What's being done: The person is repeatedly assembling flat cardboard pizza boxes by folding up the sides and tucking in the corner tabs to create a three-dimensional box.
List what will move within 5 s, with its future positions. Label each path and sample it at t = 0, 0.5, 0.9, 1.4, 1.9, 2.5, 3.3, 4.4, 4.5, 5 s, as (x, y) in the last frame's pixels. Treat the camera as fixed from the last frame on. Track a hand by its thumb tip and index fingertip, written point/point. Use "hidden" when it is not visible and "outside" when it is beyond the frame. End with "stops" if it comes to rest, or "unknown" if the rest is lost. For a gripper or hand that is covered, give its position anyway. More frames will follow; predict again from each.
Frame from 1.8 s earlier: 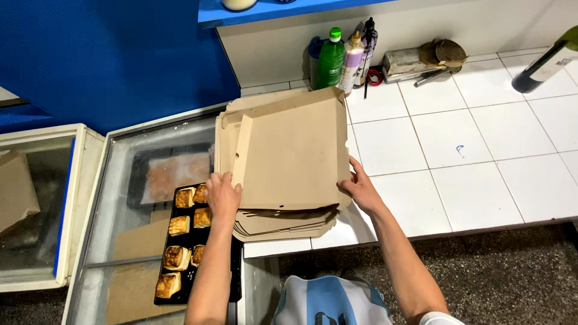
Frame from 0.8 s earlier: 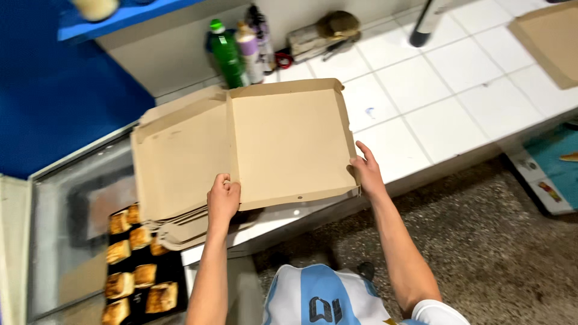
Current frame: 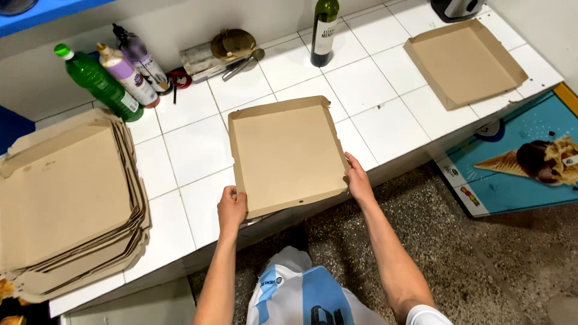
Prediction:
brown cardboard pizza box half: (287, 155) (287, 129) (285, 126) (284, 134) (286, 135) (286, 134) (282, 135) (268, 134) (268, 134) (262, 133)
left hand: (240, 197)/(240, 194) (242, 172)/(242, 171) (335, 163)/(326, 158) (340, 153)/(339, 159) (339, 160)/(331, 157) (272, 202)/(275, 186) (284, 197)/(281, 194) (293, 189)/(291, 188) stops
right hand: (347, 175)/(345, 153) (357, 160)/(338, 142) (350, 157)/(347, 148) (347, 152)/(346, 152) (354, 152)/(349, 145) (343, 153)/(339, 152) (298, 201)/(299, 198) (310, 191)/(307, 188) stops

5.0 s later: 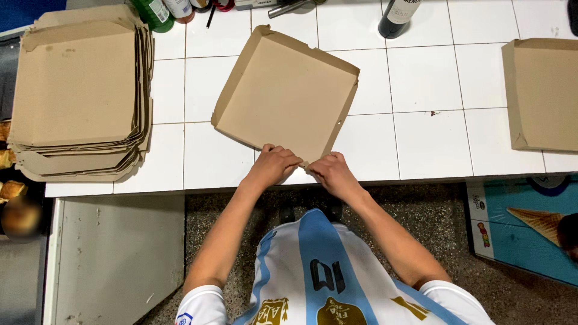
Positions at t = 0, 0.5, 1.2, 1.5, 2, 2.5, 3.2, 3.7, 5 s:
brown cardboard pizza box half: (286, 96) (285, 94) (283, 95) (284, 97) (296, 103) (301, 102) (308, 100) (300, 97) (296, 98)
left hand: (298, 166)/(299, 165) (299, 164)/(302, 165) (302, 164)/(305, 161) (309, 167)/(311, 164) (271, 168)/(277, 155) (272, 172)/(275, 166) (297, 168)/(293, 165) (306, 161)/(302, 162) (322, 152)/(318, 150)
right hand: (310, 173)/(308, 172) (314, 169)/(309, 166) (321, 171)/(317, 160) (320, 169)/(314, 158) (355, 153)/(352, 146) (291, 179)/(288, 171) (312, 179)/(315, 175) (322, 171)/(320, 168) (352, 150)/(346, 141)

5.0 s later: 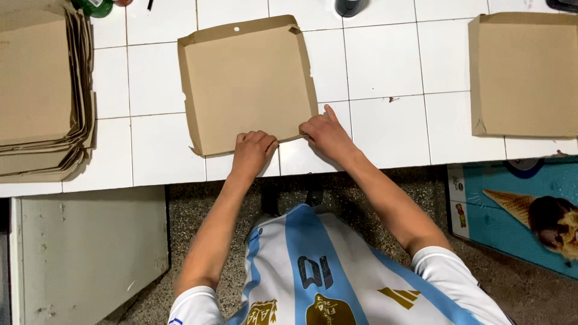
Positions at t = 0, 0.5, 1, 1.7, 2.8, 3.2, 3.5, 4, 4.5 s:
brown cardboard pizza box half: (247, 87) (277, 83) (279, 85) (265, 89) (257, 82) (254, 79) (255, 80) (247, 81) (247, 81)
left hand: (277, 144)/(273, 141) (290, 150)/(289, 144) (240, 157)/(248, 150) (250, 152)/(244, 158) (250, 151)/(248, 157) (251, 151)/(252, 155) (252, 155)/(256, 155) (258, 154)/(264, 152) (260, 154)/(265, 153)
right hand: (311, 140)/(304, 130) (329, 132)/(326, 126) (278, 163)/(276, 153) (251, 171)/(256, 172) (257, 165)/(257, 162) (259, 164)/(260, 149) (268, 161)/(270, 145) (267, 159)/(269, 155) (267, 158)/(264, 156)

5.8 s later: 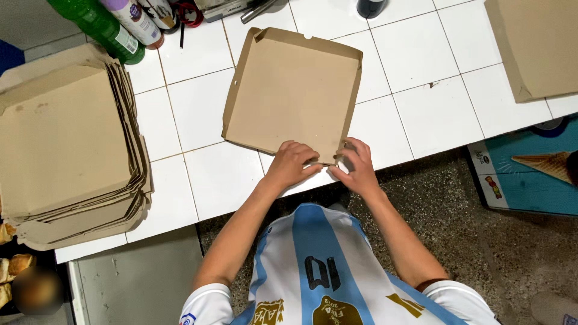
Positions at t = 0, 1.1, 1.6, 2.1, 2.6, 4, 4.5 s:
brown cardboard pizza box half: (293, 96) (299, 123) (301, 123) (344, 117) (508, 86) outside outside
left hand: (321, 167)/(318, 159) (259, 159)/(251, 160) (260, 161)/(250, 158) (299, 157)/(281, 145) (426, 137)/(415, 109) (543, 26)/(513, 12) (558, 32)/(521, 24)
right hand: (329, 166)/(338, 154) (356, 143)/(365, 133) (364, 146)/(367, 139) (413, 148)/(411, 141) outside/(568, 126) outside outside

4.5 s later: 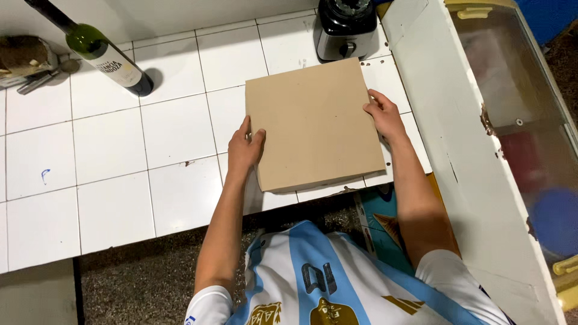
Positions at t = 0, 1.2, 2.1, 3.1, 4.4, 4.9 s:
brown cardboard pizza box half: (314, 125) (307, 141) (312, 150) (304, 148) (309, 148) (309, 134)
left hand: (264, 131)/(248, 117) (257, 102)/(249, 113) (263, 88)/(252, 110) (262, 94)/(253, 102) (239, 104)/(238, 113) (266, 148)/(251, 141)
right hand: (362, 107)/(368, 92) (347, 90)/(350, 95) (346, 84)/(343, 88) (344, 91)/(342, 94) (366, 97)/(362, 96) (355, 129)/(363, 110)

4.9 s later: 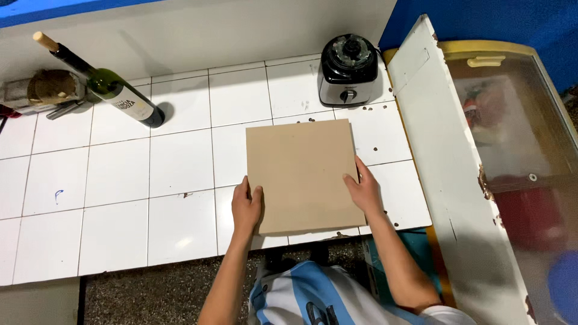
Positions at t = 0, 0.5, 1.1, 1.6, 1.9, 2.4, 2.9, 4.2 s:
brown cardboard pizza box half: (303, 176) (306, 160) (306, 161) stops
left hand: (259, 187)/(246, 178) (275, 187)/(256, 174) (280, 195)/(259, 177) (189, 273)/(182, 261) outside unknown
right hand: (347, 177)/(358, 157) (345, 172)/(354, 156) (335, 185)/(350, 164) (270, 243)/(274, 245) (190, 311)/(202, 315) outside outside outside

